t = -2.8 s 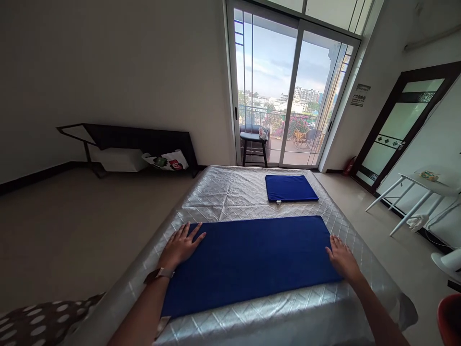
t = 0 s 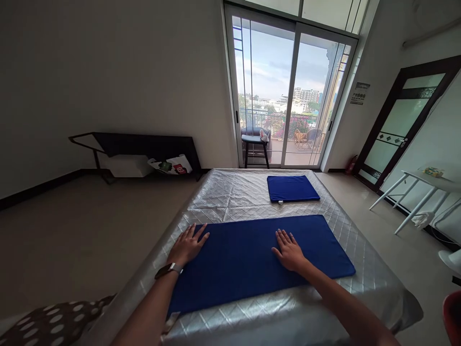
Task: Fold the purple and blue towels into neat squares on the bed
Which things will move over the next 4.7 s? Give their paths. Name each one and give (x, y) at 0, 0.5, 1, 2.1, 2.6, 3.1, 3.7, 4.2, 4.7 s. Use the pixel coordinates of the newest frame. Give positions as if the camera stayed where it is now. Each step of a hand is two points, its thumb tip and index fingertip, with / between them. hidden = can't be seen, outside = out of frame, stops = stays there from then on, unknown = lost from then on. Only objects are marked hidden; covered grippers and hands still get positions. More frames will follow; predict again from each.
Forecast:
blue towel: (259, 258) (259, 258) (259, 258) (259, 258) (266, 256) (265, 257) (267, 256) (244, 255) (230, 261)
left hand: (206, 235)/(204, 223) (207, 234)/(203, 223) (205, 235)/(203, 223) (202, 235)/(200, 225) (208, 232)/(206, 224) (348, 277)/(343, 271) (352, 270)/(355, 267) (285, 261)/(277, 262) (159, 299)/(159, 306)
right hand: (273, 246)/(275, 232) (321, 237)/(325, 226) (278, 257)/(280, 240) (318, 215)/(318, 215) (320, 215)/(319, 215) (319, 215)/(320, 216) (321, 213)/(324, 214) (278, 199)/(277, 200) (195, 222)/(193, 223)

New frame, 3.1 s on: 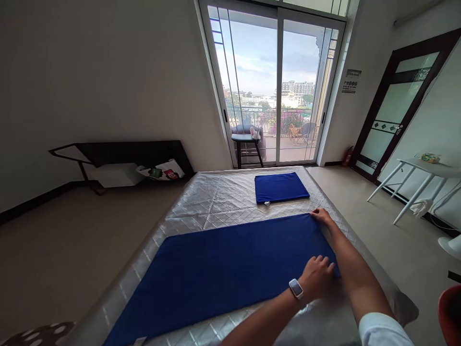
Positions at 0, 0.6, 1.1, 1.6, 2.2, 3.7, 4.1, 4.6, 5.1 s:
blue towel: (241, 268) (241, 268) (216, 270) (212, 271) (210, 268) (252, 257) (247, 262) (247, 259) (236, 261)
left hand: (337, 280)/(333, 273) (341, 272)/(344, 268) (260, 273)/(253, 274) (121, 326)/(123, 333) (119, 325)/(130, 319) (200, 295)/(206, 293) (198, 303)/(202, 304) (195, 295)/(199, 288) (171, 281)/(178, 274)
right hand: (309, 213)/(310, 214) (311, 211)/(314, 212) (261, 201)/(261, 202) (173, 233)/(171, 234) (174, 219)/(175, 220) (215, 241)/(209, 241) (295, 279)/(292, 277) (299, 278)/(293, 280) (302, 268)/(297, 262)

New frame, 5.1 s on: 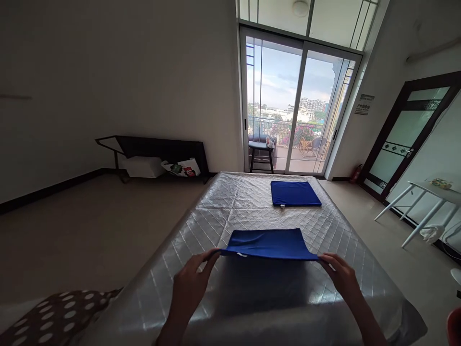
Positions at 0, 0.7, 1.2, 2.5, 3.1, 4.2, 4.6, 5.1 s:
blue towel: (267, 245) (262, 216) (259, 246) (257, 253) stops
left hand: (218, 252)/(218, 250) (216, 189)/(212, 189) (217, 268)/(214, 273) (235, 275)/(230, 259) (249, 262)/(243, 249) (252, 237)/(242, 228) (269, 229)/(265, 222) (240, 226)/(229, 220)
right hand: (321, 261)/(315, 256) (308, 196)/(307, 198) (301, 268)/(292, 269) (283, 262)/(285, 247) (281, 238)/(285, 229) (279, 227)/(283, 219) stops

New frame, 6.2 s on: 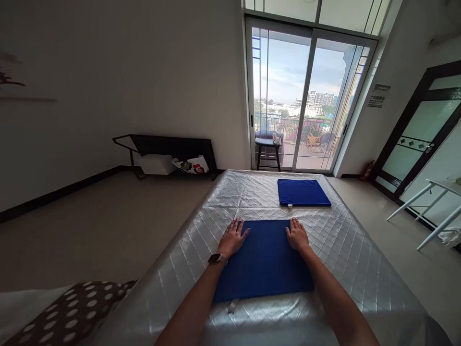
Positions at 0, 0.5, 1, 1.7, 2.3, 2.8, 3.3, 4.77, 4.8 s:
left hand: (249, 228)/(242, 219) (265, 230)/(262, 221) (255, 229)/(251, 220) (252, 225)/(245, 219) unknown
right hand: (286, 226)/(290, 217) (286, 226)/(290, 217) (286, 226)/(290, 217) (286, 226)/(289, 217) (285, 226)/(289, 217) (286, 228)/(291, 219) (286, 235)/(291, 225) (290, 250)/(292, 236) (290, 249)/(292, 236)

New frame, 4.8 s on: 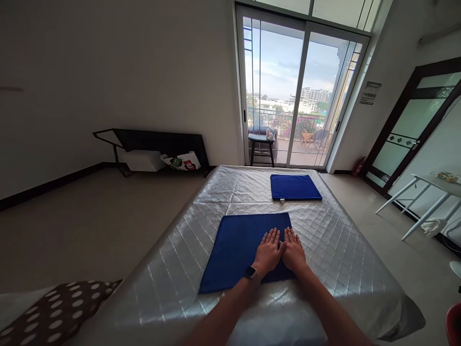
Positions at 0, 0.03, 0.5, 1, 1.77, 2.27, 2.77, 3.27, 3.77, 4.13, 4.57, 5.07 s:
left hand: (283, 243)/(280, 230) (281, 243)/(278, 230) (233, 257)/(223, 242) (241, 254)/(229, 241) (229, 275)/(226, 257) (259, 259)/(250, 243) (238, 263)/(229, 246) (235, 261)/(226, 247) (270, 233)/(265, 223) (236, 232)/(224, 223) (237, 233)/(224, 224) (277, 223)/(273, 215)
right hand: (282, 243)/(284, 230) (281, 242)/(284, 230) (280, 240)/(285, 228) (282, 258)/(285, 243) (282, 258)/(285, 242) (282, 258)/(285, 243) (282, 258)/(286, 243) (278, 233)/(280, 223) (278, 234)/(282, 223) (278, 233)/(281, 223) (279, 221)/(283, 213) (279, 222)/(282, 213)

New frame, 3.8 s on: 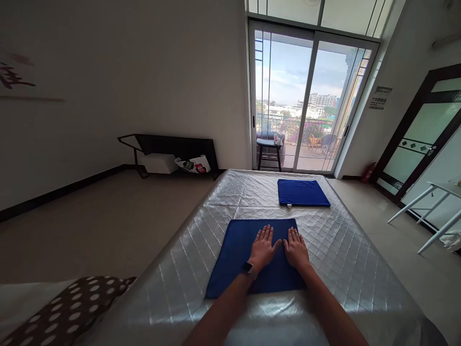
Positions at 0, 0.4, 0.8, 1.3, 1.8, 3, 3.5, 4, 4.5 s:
left hand: (277, 239)/(271, 228) (243, 236)/(232, 227) (243, 237)/(232, 228) (284, 229)/(280, 221) (244, 225)/(237, 218) (245, 227)/(237, 219) (249, 222)/(238, 218) (263, 230)/(258, 221) (242, 229)/(233, 221)
right hand: (284, 240)/(289, 229) (284, 239)/(288, 228) (285, 227)/(290, 218) (286, 228)/(289, 218) (285, 227)/(289, 218) (285, 227)/(289, 218) (285, 227)/(289, 218) (285, 227)/(289, 218) (286, 230)/(289, 221)

